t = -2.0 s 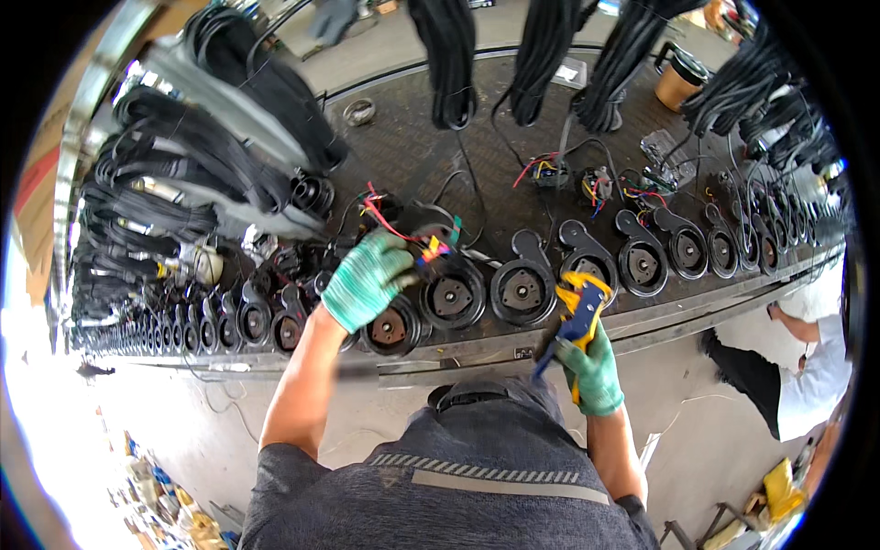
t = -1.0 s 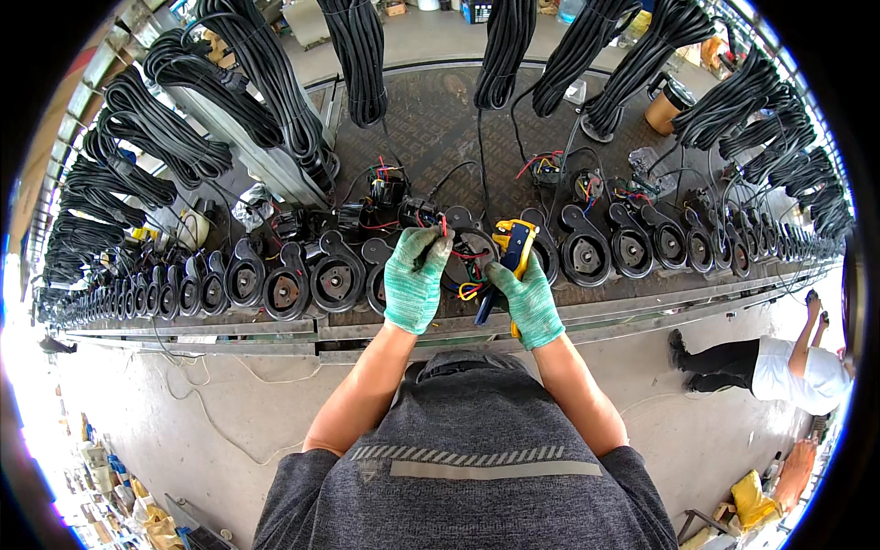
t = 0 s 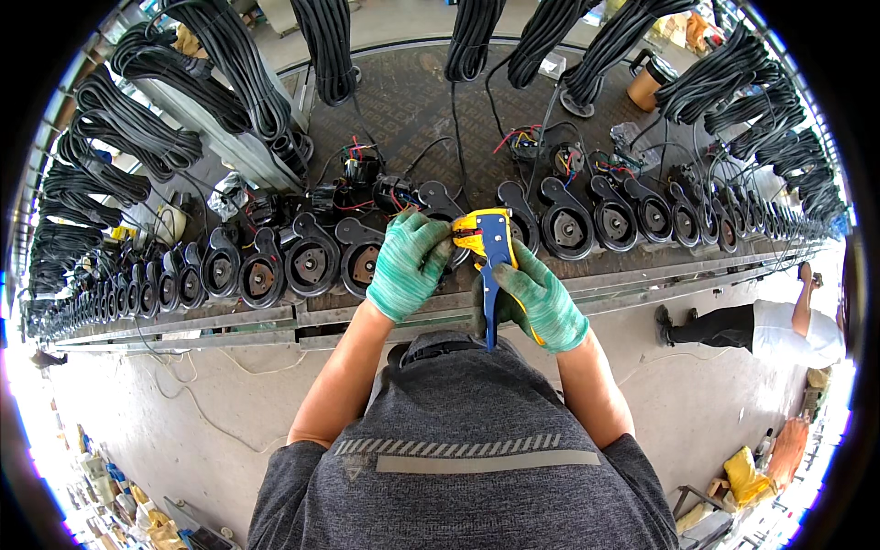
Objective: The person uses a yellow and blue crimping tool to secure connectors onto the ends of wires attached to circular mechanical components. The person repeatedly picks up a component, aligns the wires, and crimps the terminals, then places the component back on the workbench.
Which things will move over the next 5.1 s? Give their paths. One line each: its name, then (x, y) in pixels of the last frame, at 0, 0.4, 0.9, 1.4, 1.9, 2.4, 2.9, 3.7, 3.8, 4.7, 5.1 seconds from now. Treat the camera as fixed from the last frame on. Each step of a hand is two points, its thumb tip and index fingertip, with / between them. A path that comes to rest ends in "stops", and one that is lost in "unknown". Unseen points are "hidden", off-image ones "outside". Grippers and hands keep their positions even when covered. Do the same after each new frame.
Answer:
yellow and blue crimping tool: (495, 247) (503, 239) (586, 272) (616, 299) (639, 314) (635, 285) (588, 250) (566, 232) (566, 230) (571, 230) (577, 226)
black round motor with colored wires: (451, 253) (452, 244) (392, 136) (384, 154) stops
black round motor with colored wires: (525, 146) (525, 146) (525, 146) (525, 146) (514, 144) (513, 142) (530, 216) (524, 232) stops
left hand: (448, 245)/(448, 228) (445, 228)/(444, 217) (406, 102)/(403, 96) (485, 153)/(486, 146) (481, 147)/(490, 145) (493, 135)/(492, 129) (521, 202)/(523, 201) (529, 217)/(533, 205) stops
right hand: (500, 265)/(488, 248) (511, 253)/(498, 226) (589, 281)/(577, 263) (620, 307)/(607, 298) (641, 319)/(631, 310) (636, 294)/(624, 284) (586, 276)/(577, 245) (560, 254)/(563, 222) (560, 251)/(562, 222) (565, 250)/(569, 222) (572, 246)/(574, 217)

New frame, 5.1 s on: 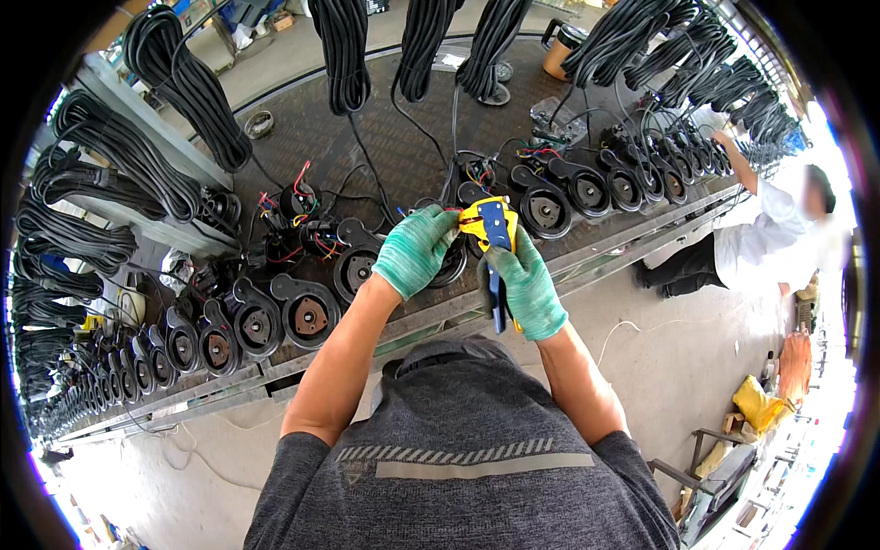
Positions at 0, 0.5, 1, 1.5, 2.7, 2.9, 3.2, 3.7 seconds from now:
yellow and blue crimping tool: (495, 231) (583, 295) (612, 268) (634, 254) (600, 220) (577, 209) (564, 221) (563, 222)
black round motor with colored wires: (448, 253) (405, 157) hidden hidden (412, 181) stops
black round motor with colored wires: (476, 172) (476, 172) (476, 172) (466, 173) (507, 183) (511, 221) (512, 235) (514, 236)
left hand: (452, 232)/(454, 216) (402, 145)/(405, 137) (434, 165)/(436, 158) (446, 168)/(459, 161) (519, 160)/(514, 163) (518, 200)/(514, 193) (518, 224)/(518, 209) (515, 230)/(522, 213)
right hand: (493, 254)/(491, 222) (579, 307)/(572, 285) (610, 276)/(601, 262) (636, 260)/(624, 253) (603, 244)/(588, 216) (586, 233)/(565, 210) (576, 240)/(554, 220) (573, 240)/(556, 221)

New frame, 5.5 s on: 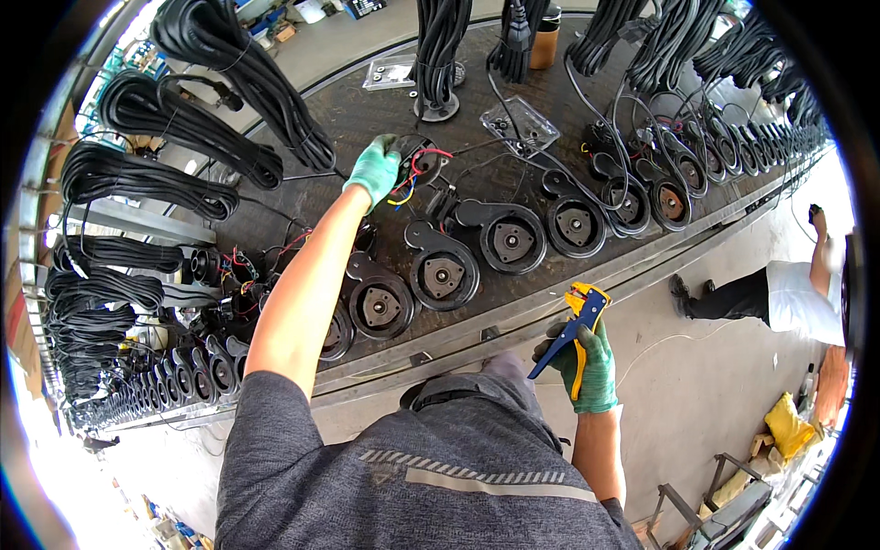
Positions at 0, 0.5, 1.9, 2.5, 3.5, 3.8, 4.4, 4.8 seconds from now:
yellow and blue crimping tool: (588, 313) (459, 273) (422, 274) (429, 277) (430, 302) (420, 308) (427, 306) (505, 295)
black round motor with colored wires: (417, 161) (385, 267) (397, 307) (395, 308) (398, 311) (399, 314) (400, 319) (378, 279)
left hand: (398, 150)/(397, 138) (360, 283)/(365, 253) (390, 313)/(394, 302) (384, 309)/(385, 293) (376, 301)/(372, 290) (383, 307)/(379, 296) (389, 308)/(385, 297) (351, 246)/(349, 232)
right hand: (584, 329)/(575, 312) (430, 302)/(451, 261) (404, 306)/(414, 259) (401, 301)/(408, 253) (424, 328)/(423, 283) (416, 336)/(416, 288) (426, 324)/(420, 298) (504, 315)/(495, 279)

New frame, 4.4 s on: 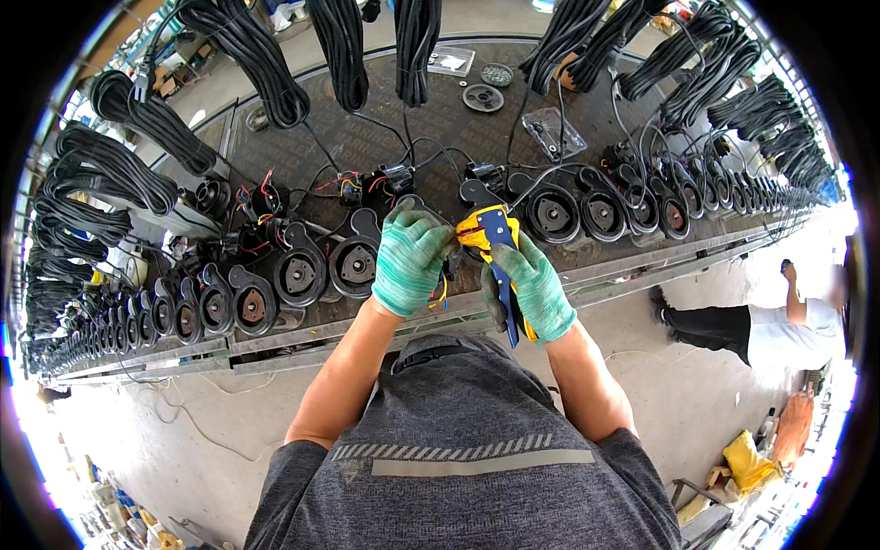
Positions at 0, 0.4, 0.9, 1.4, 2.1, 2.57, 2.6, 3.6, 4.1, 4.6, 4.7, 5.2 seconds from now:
yellow and blue crimping tool: (496, 241) (561, 244) (602, 284) (609, 298) (612, 302) (605, 264) (600, 261) (538, 254) (555, 240) (587, 226) (579, 227) (579, 228)
black round motor with colored wires: (448, 261) (435, 219) (433, 134) (459, 131) stops
black round motor with colored wires: (484, 176) (484, 176) (484, 176) (484, 176) (478, 172) (532, 169) (526, 187) (510, 226) (512, 222) (540, 229) (545, 231) (551, 227)
left hand: (449, 243)/(452, 229) (432, 173)/(431, 163) (441, 94)/(439, 94) (467, 185)/(465, 182) (455, 173)/(447, 174) (480, 154)/(482, 167) (483, 166)/(486, 178) (494, 231)/(508, 234) (505, 258)/(526, 238) (529, 223)/(528, 212) (533, 224)/(529, 213) (539, 227)/(539, 210)
right hand: (497, 254)/(486, 236) (563, 257)/(550, 232) (604, 287)/(594, 278) (610, 301)/(601, 294) (614, 304)/(603, 297) (595, 278)/(593, 259) (587, 277)/(588, 255) (509, 269)/(537, 232) (529, 260)/(545, 221) (591, 244)/(577, 216) (586, 245)/(569, 216) (586, 247)/(570, 220)

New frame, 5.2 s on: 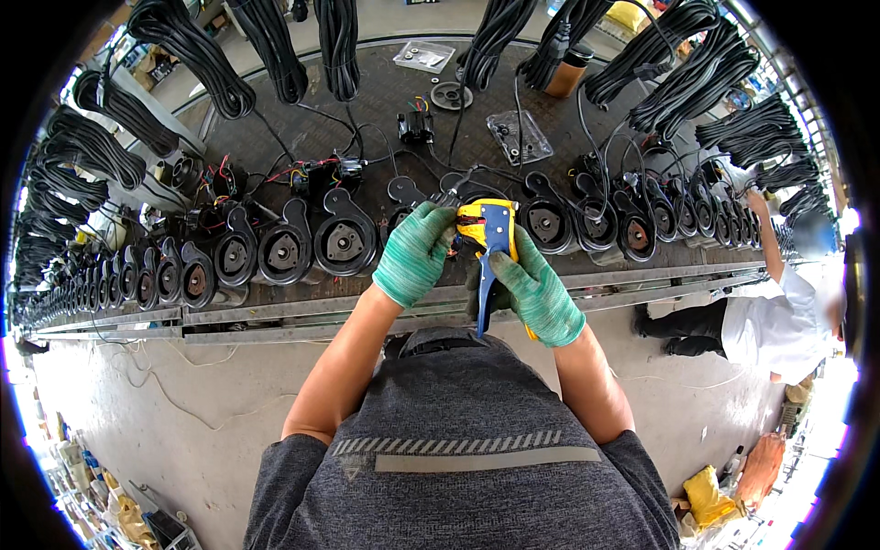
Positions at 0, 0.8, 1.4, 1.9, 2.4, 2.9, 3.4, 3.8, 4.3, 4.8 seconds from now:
yellow and blue crimping tool: (494, 235) (537, 232) (588, 298) (601, 308) (619, 344) (660, 241) (641, 163) (633, 182) (644, 172) (639, 164)
black round motor with colored wires: (451, 231) (456, 224) (416, 160) hidden hidden hidden (425, 172) stops
black round motor with colored wires: (586, 166) (586, 166) (586, 166) (586, 166) (580, 169) (595, 163) (603, 171) (605, 178) (609, 174) (616, 182)
left hand: (451, 231)/(454, 213) (444, 209)/(443, 200) (407, 147)/(409, 141) (549, 169)/(554, 168) (580, 157)/(578, 153) (571, 167)/(579, 159) (599, 187)/(602, 184) (599, 201)/(606, 193) (593, 197)/(601, 192) (585, 198)/(599, 191)
right hand: (492, 256)/(489, 226) (538, 248)/(524, 221) (590, 303)/(582, 288) (603, 310)/(595, 303) (619, 345)/(611, 341) (641, 252)/(647, 228) (631, 183)/(630, 162) (623, 198)/(620, 165) (636, 183)/(631, 168) (640, 188)/(620, 166)

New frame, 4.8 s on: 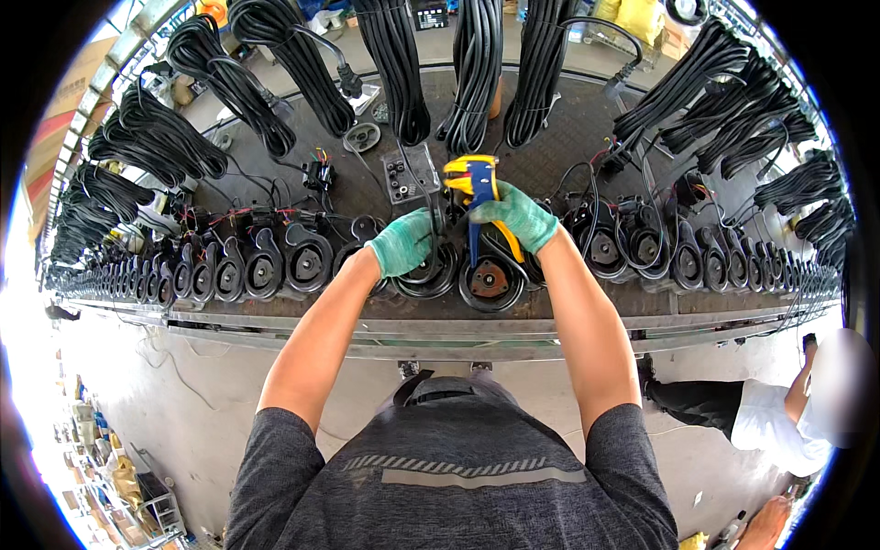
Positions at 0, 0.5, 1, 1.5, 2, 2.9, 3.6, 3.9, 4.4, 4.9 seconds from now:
yellow and blue crimping tool: (478, 188) (495, 230) (561, 188) (523, 262) (474, 315) (424, 361) (470, 292) (451, 299) (464, 293) (454, 318)
black round motor with colored wires: (451, 216) (459, 204) (475, 227) (496, 184) (441, 290) (428, 319) (415, 325) (414, 337) (422, 335) (403, 312)
left hand: (432, 237)/(451, 227) (452, 221)/(461, 200) (455, 230)/(462, 228) (479, 151)/(502, 170) (428, 288)/(444, 297) (424, 319)/(437, 305) (413, 303)/(421, 291) (421, 320)/(427, 307) (422, 320)/(424, 309) (407, 306)/(408, 294)
right hand: (467, 220)/(455, 196) (508, 254)/(509, 226) (535, 213)/(537, 190) (501, 293)/(500, 244) (467, 335)/(471, 289) (428, 375)/(414, 339) (437, 308)/(453, 276) (420, 325)/(432, 282) (434, 308)/(444, 277) (455, 339)/(451, 311)

